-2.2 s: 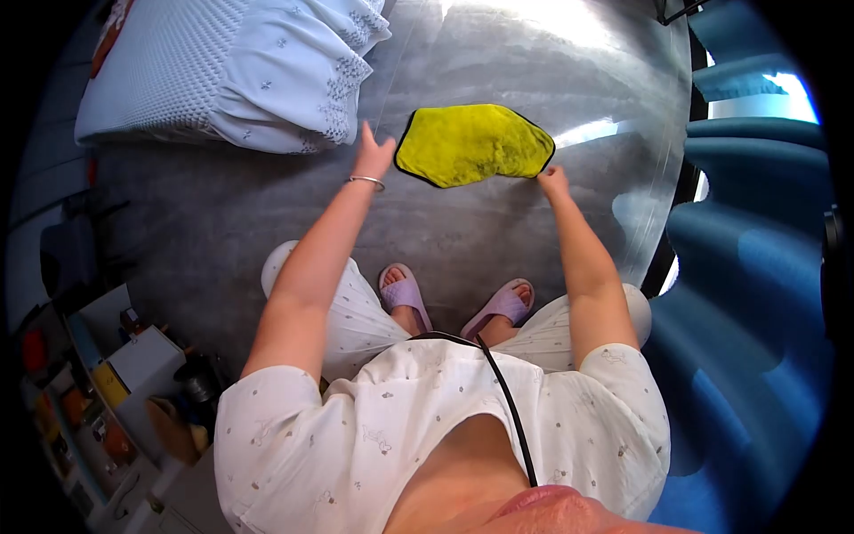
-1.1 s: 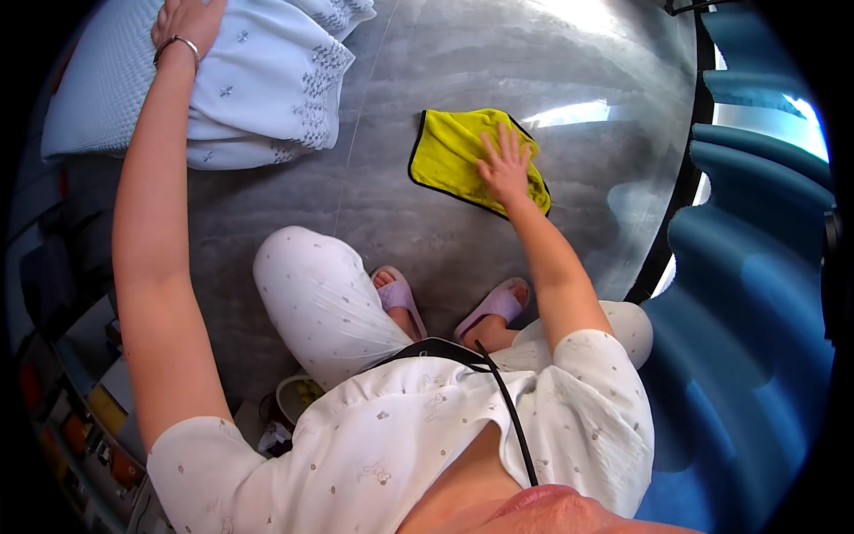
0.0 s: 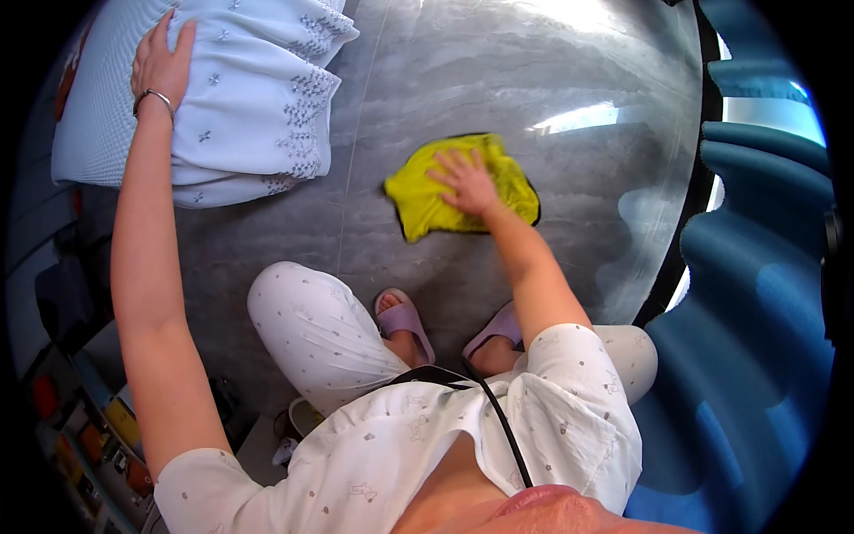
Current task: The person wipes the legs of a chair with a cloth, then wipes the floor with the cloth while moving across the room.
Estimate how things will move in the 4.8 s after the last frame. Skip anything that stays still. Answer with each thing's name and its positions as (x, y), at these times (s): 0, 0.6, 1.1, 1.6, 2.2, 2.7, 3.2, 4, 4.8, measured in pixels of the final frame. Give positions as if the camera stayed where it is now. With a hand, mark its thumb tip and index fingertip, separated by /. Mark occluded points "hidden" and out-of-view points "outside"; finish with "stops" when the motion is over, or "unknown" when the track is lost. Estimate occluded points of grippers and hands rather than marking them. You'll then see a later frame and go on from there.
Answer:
yellow cloth with black trim: (460, 186) (591, 215) (577, 233) (436, 185) (407, 96) (557, 86) (626, 188) (479, 159) (441, 24)
right hand: (444, 192)/(432, 169) (594, 204)/(614, 203) (578, 212)/(600, 216) (401, 196)/(395, 171) (391, 93)/(385, 72) (552, 74)/(565, 58) (632, 181)/(650, 186) (447, 160)/(448, 132) (428, 16)/outside

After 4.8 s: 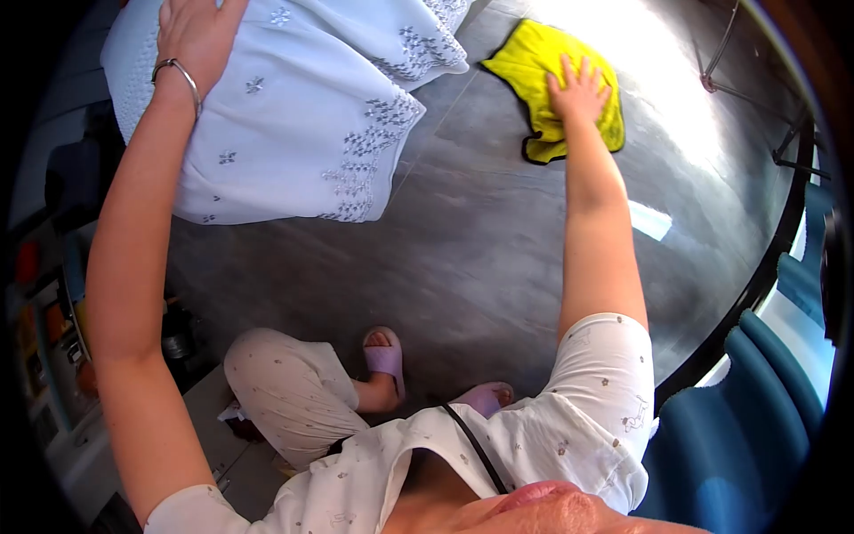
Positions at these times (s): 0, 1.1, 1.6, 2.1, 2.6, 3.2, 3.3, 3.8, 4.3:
yellow cloth with black trim: (560, 88) (647, 352) (608, 396) (635, 373) (654, 248) (533, 306) (544, 320) (640, 372) (669, 318)
right hand: (552, 73)/(567, 54) (654, 351)/(657, 366) (617, 399)/(616, 413) (660, 376)/(646, 397) (640, 217)/(663, 210) (502, 321)/(503, 296) (523, 336)/(523, 313) (644, 365)/(657, 374) (679, 291)/(691, 308)

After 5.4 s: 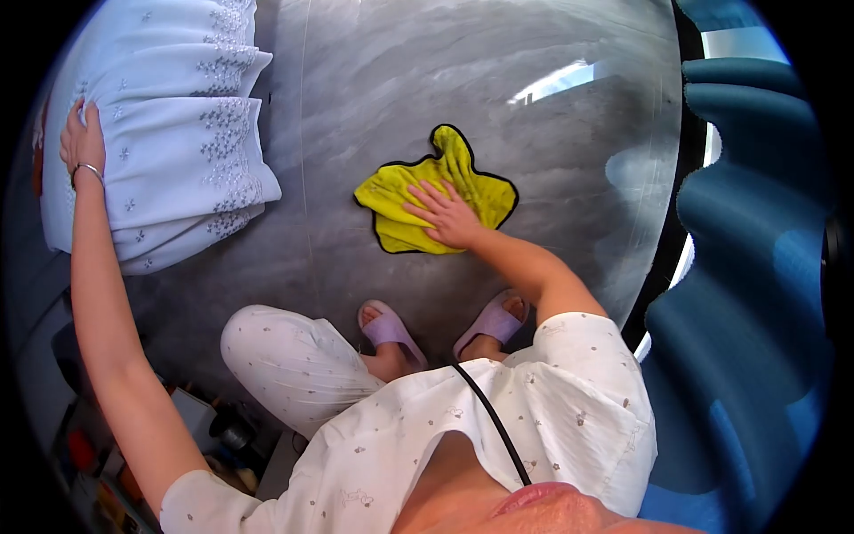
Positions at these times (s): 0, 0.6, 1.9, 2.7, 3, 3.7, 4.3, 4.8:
yellow cloth with black trim: (438, 198) (604, 119) (385, 200) (602, 121) (553, 80) (406, 161) (530, 158) (609, 148)
right hand: (426, 225)/(409, 196) (594, 108)/(618, 102) (379, 234)/(355, 209) (592, 111)/(614, 104) (529, 56)/(557, 52) (384, 191)/(372, 162) (523, 170)/(521, 140) (606, 123)/(633, 143)

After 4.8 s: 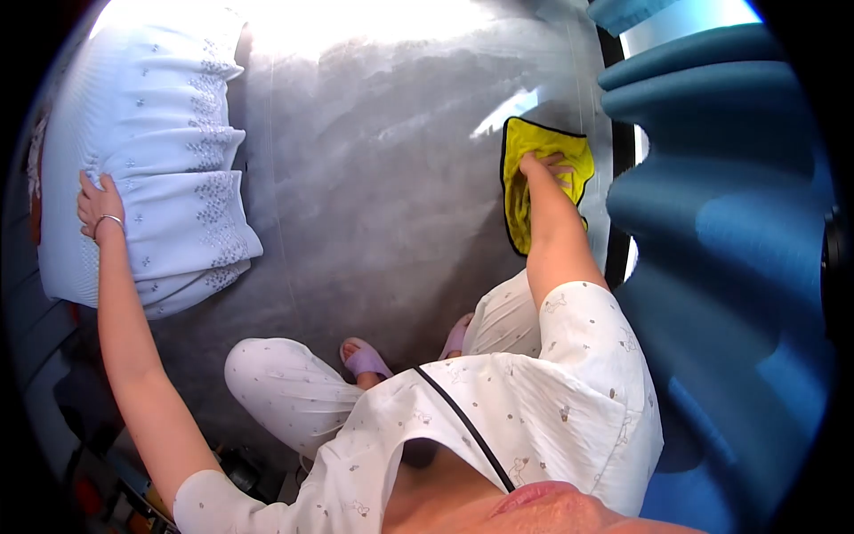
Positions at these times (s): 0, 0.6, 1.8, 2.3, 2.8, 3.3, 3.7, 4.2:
yellow cloth with black trim: (544, 176) (546, 172) (473, 145) (563, 169) (577, 90) (541, 42) (491, 60) (533, 82)
left hand: (107, 170)/(88, 169) (104, 178)/(84, 183) (151, 19)/(130, 19) (149, 15)/(133, 13) (151, 10)/(138, 6) unknown
right hand: (538, 154)/(567, 167) (528, 150)/(562, 152) (459, 142)/(487, 126) (579, 141)/(602, 150) (582, 71)/(601, 65) (516, 29)/(517, 11) (465, 56)/(457, 35) (565, 83)/(555, 70)

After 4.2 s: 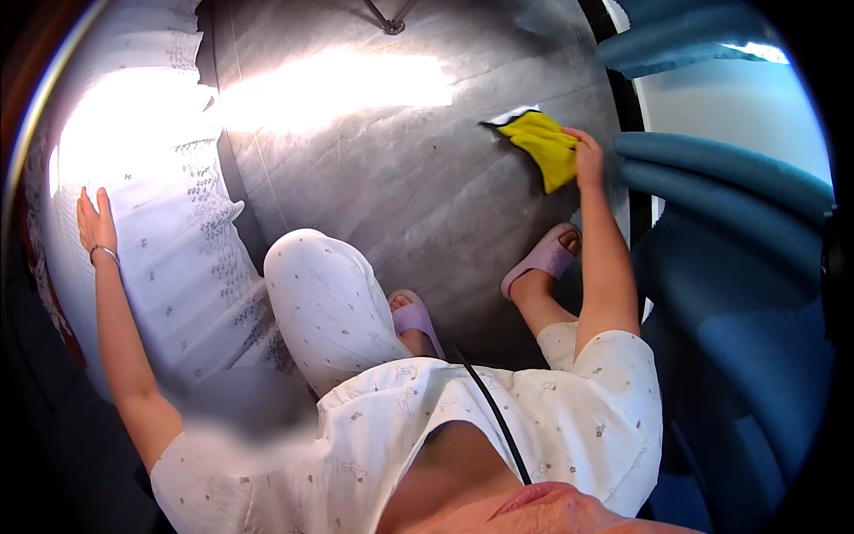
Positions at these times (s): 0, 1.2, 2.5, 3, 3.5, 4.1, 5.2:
yellow cloth with black trim: (542, 144) (592, 115) (444, 26) (423, 99) outside (418, 44) (375, 114)
right hand: (576, 141)/(563, 126) (575, 108)/(596, 105) (458, 41)/(434, 21) (433, 86)/(417, 81) outside (431, 56)/(405, 51) (390, 98)/(362, 102)

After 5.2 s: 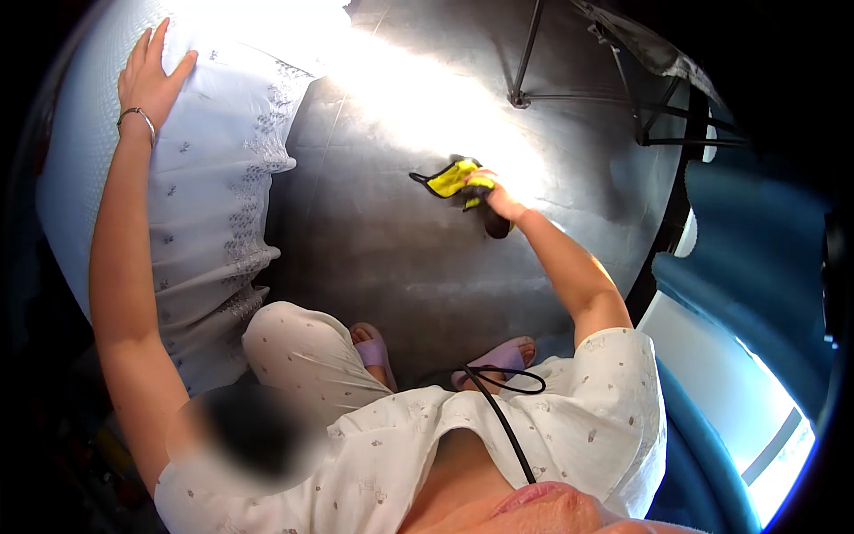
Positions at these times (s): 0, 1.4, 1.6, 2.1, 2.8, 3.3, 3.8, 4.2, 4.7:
yellow cloth with black trim: (467, 186) (441, 40) (355, 78) (373, 198) (501, 127) (518, 197) (502, 222) (475, 113) (475, 217)
left hand: (188, 46)/(168, 13) (181, 64)/(147, 39) (184, 61)/(149, 36) (185, 63)/(153, 38) (197, 59)/(162, 25) (197, 64)/(165, 29) (196, 56)/(159, 25) stops
right hand: (489, 182)/(466, 167) (420, 55)/(426, 31) (348, 75)/(336, 61) (386, 195)/(370, 207) (511, 154)/(492, 131) (543, 195)/(532, 181) (487, 239)/(499, 209) (479, 126)/(472, 112) (495, 221)/(480, 202)

